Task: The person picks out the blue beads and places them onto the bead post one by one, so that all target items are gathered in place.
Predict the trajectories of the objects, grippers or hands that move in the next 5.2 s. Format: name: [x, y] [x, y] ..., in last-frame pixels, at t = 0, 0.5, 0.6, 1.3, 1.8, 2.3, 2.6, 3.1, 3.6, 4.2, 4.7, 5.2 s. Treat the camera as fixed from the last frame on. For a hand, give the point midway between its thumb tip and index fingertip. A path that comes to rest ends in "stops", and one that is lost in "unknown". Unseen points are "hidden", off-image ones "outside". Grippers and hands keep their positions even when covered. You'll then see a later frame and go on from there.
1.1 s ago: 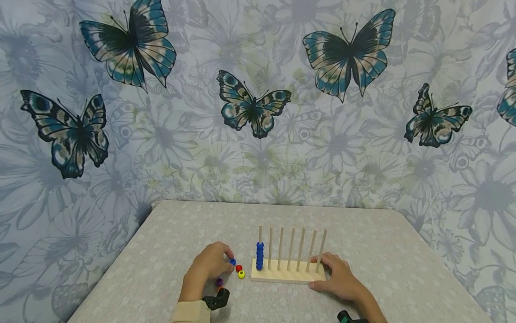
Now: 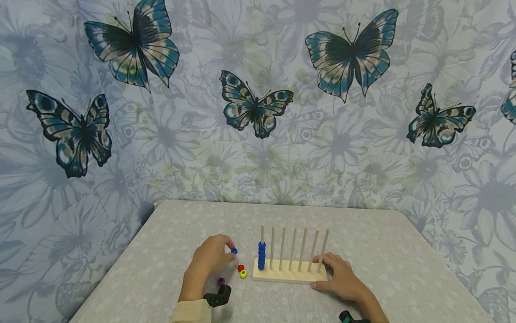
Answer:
blue bead: [234, 251] [235, 244] [235, 243] [237, 231] [239, 226] [241, 220] [245, 215] [250, 216] [254, 218] [258, 221] stops
left hand: [228, 253] [229, 246] [230, 245] [233, 233] [235, 227] [236, 221] [240, 217] [244, 217] [249, 219] [253, 222] stops

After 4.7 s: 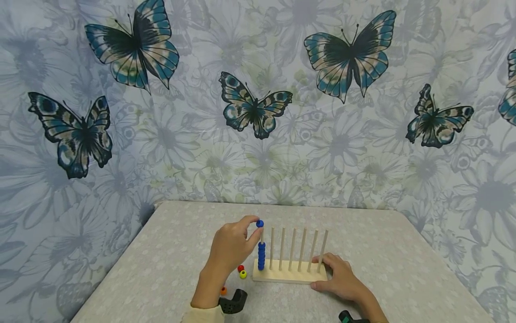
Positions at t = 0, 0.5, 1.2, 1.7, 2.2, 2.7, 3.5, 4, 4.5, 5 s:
blue bead: [260, 223] [260, 224] [261, 225] [263, 226] [262, 226] [262, 227] [262, 241] stops

